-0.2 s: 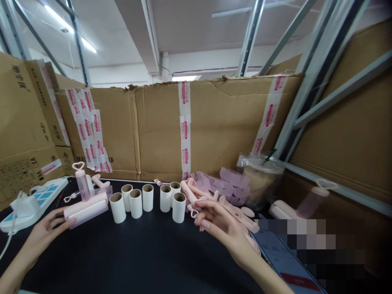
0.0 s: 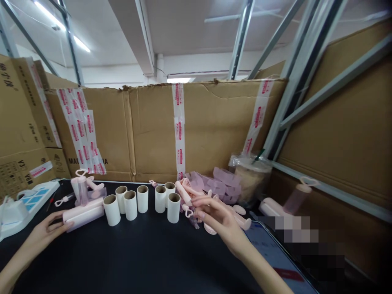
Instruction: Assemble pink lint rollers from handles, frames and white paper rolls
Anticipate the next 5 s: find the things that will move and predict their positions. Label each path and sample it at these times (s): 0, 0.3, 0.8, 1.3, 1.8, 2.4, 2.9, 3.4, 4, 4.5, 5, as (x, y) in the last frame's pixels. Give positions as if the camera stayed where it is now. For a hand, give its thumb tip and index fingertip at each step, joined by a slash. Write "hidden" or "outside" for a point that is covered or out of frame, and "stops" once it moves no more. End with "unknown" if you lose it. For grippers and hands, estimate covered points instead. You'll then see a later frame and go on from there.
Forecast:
pink roller frame: (183, 193) (183, 193) (183, 193) (184, 191) (194, 181) (216, 173) (233, 171) (222, 205) (202, 266) (192, 191) (172, 199)
purple handle with heart loop: (192, 217) (192, 217) (192, 217) (192, 217) (192, 217) (191, 210) (194, 219) (165, 214) (163, 234) (159, 212) (158, 212)
left hand: (72, 214)/(71, 211) (74, 220)/(72, 208) (119, 191)/(119, 187) (150, 219)/(155, 220) (168, 228)/(175, 221) (196, 222)/(194, 216) (188, 215)/(194, 215) (140, 214)/(134, 218) (166, 216)/(174, 230) (159, 216)/(159, 215) (160, 215)/(160, 217)
right hand: (199, 211)/(195, 205) (216, 191)/(212, 190) (213, 187)/(208, 185) (188, 199)/(188, 198) (207, 183)/(205, 180) (236, 181)/(234, 177) (250, 182)/(244, 175) unknown

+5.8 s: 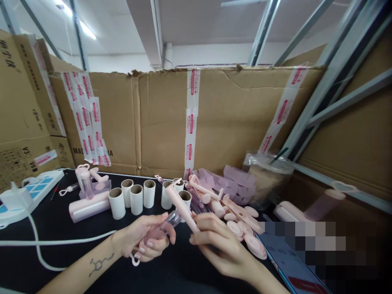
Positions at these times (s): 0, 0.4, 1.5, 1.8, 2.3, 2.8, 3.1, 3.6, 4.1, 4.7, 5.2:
pink roller frame: (182, 209) (204, 233) (192, 226) (190, 232) (190, 228) (185, 231) (187, 238) (178, 258) (164, 249) (165, 257) (165, 257)
purple handle with heart loop: (162, 230) (174, 227) (174, 227) (174, 234) (175, 228) (171, 232) (169, 235) (161, 244) (151, 239) (153, 242) (153, 242)
white paper roll: (185, 201) (185, 201) (185, 201) (185, 201) (185, 201) (185, 201) (185, 201) (185, 201) (185, 201) (184, 207) (167, 213)
left hand: (167, 212)/(173, 238) (178, 235)/(167, 224) (177, 234)/(175, 224) (176, 238)/(172, 244) (177, 231)/(170, 243) (174, 236)/(170, 240) (175, 249)/(172, 233) (163, 252)/(167, 245) (150, 245)/(153, 234) (171, 227)/(169, 202) (165, 221)/(167, 206)
right hand: (200, 238)/(191, 242) (195, 227)/(187, 207) (191, 213)/(186, 204) (186, 219)/(181, 217) (189, 228)/(181, 206) (182, 239)/(172, 221) (184, 240)/(174, 223) (239, 183)/(236, 190) (230, 187)/(226, 191) (190, 214)/(195, 216) (235, 225)/(230, 221)

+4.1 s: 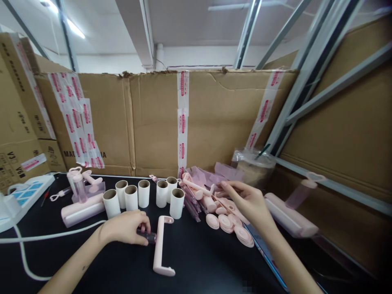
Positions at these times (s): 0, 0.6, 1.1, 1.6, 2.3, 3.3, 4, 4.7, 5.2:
white paper roll: (177, 203) (178, 204) (162, 211) (163, 215) (165, 219) (173, 245) (172, 220) (169, 216) (165, 207)
pink round end cap: (225, 223) (226, 224) (226, 224) (209, 219) (177, 209) (174, 214) (154, 212) (151, 210) (146, 206)
pink round end cap: (213, 221) (213, 221) (213, 221) (213, 221) (213, 221) (213, 221) (211, 221) (202, 213) (193, 206)
left hand: (146, 243)/(149, 232) (166, 224)/(163, 201) (160, 218)/(161, 204) (164, 224)/(163, 207) (169, 228)/(166, 214) (172, 234)/(170, 202) (160, 212)/(163, 202) (157, 207)/(161, 199) (153, 203)/(156, 194)
right hand: (220, 183)/(216, 187) (183, 211)/(188, 212) (225, 218)/(221, 214) unknown

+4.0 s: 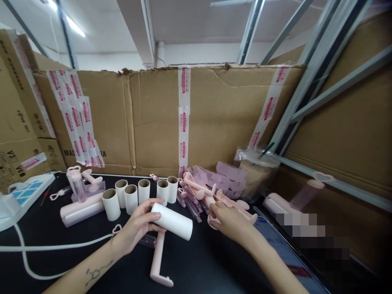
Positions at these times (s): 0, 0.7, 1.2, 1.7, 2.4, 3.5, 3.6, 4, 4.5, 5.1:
pink roller frame: (157, 256) (157, 256) (157, 256) (157, 256) (157, 256) (171, 223) (169, 223) (169, 222) (174, 223) (168, 237)
purple handle with heart loop: (146, 241) (146, 241) (146, 241) (146, 241) (146, 241) (157, 253) (156, 253) (155, 254) (168, 256) (165, 267)
white paper roll: (172, 221) (170, 216) (165, 207) (166, 205) (171, 212) (179, 205) (178, 205) (179, 206) (177, 211) (168, 223)
pink round end cap: (154, 212) (150, 210) (146, 206) (147, 205) (151, 211) hidden hidden hidden hidden hidden
pink round end cap: (213, 221) (204, 214) (194, 207) (186, 203) (192, 212) hidden hidden hidden hidden hidden
left hand: (160, 213)/(164, 202) (157, 208)/(161, 199) (153, 203)/(156, 194) (153, 201)/(156, 193) (155, 201)/(162, 198) (176, 236)/(159, 205) (176, 236)/(157, 204) (176, 237)/(157, 206) (166, 219)/(155, 205) (165, 215)/(163, 214)

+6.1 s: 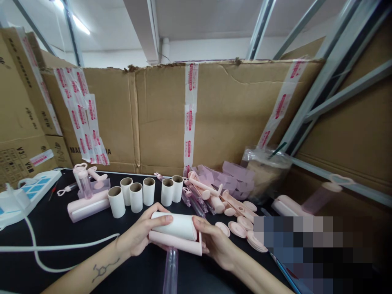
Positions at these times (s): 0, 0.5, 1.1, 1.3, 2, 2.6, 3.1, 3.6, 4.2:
pink roller frame: (175, 243) (173, 243) (181, 214) (184, 220) (179, 217) (181, 223) (180, 222) (173, 212) (176, 220)
purple handle with heart loop: (171, 272) (164, 272) (169, 247) (164, 241) (163, 225) (165, 226) (163, 225) (158, 210) (162, 216)
white paper roll: (175, 225) (173, 226) (183, 202) (187, 207) (186, 208) (191, 217) (190, 215) (184, 210) (187, 220)
translucent purple roller cover: (238, 171) (238, 171) (238, 171) (238, 171) (238, 171) (239, 172) (242, 169) (217, 208) (199, 223)
left hand: (171, 215)/(167, 217) (172, 218)/(166, 215) (179, 231)/(180, 227) (180, 229)/(180, 233) (175, 228)/(169, 217) (173, 232)/(171, 224) (172, 230)/(170, 221) (162, 214)/(165, 203) (165, 220)/(171, 210)
right hand: (192, 218)/(192, 228) (189, 221)/(198, 236) (202, 203)/(195, 198) (203, 202)/(195, 203) (198, 204)/(191, 212) (232, 164)/(246, 164) (238, 170)/(257, 167) (219, 182)/(208, 181) (195, 201)/(195, 195)

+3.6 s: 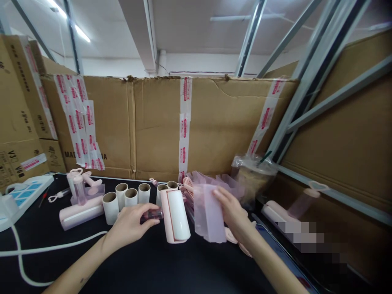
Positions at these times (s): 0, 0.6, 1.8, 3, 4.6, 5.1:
pink roller frame: (167, 217) (170, 225) (188, 215) (147, 197) (106, 234) (83, 221)
purple handle with heart loop: (153, 215) (156, 221) (167, 194) (142, 166) (106, 211) (81, 201)
white paper roll: (178, 215) (181, 225) (199, 224) (147, 212) (108, 242) (84, 228)
translucent purple roller cover: (209, 212) (192, 227) (204, 227) (148, 217) (108, 248) (85, 233)
left hand: (157, 219)/(159, 208) (159, 225)/(165, 215) (157, 221)/(142, 200) (132, 209)/(135, 190) (92, 251)/(93, 234) (69, 231)/(64, 218)
right hand: (211, 188)/(201, 187) (188, 206)/(189, 200) (205, 199)/(193, 196) (194, 216)/(187, 196) unknown

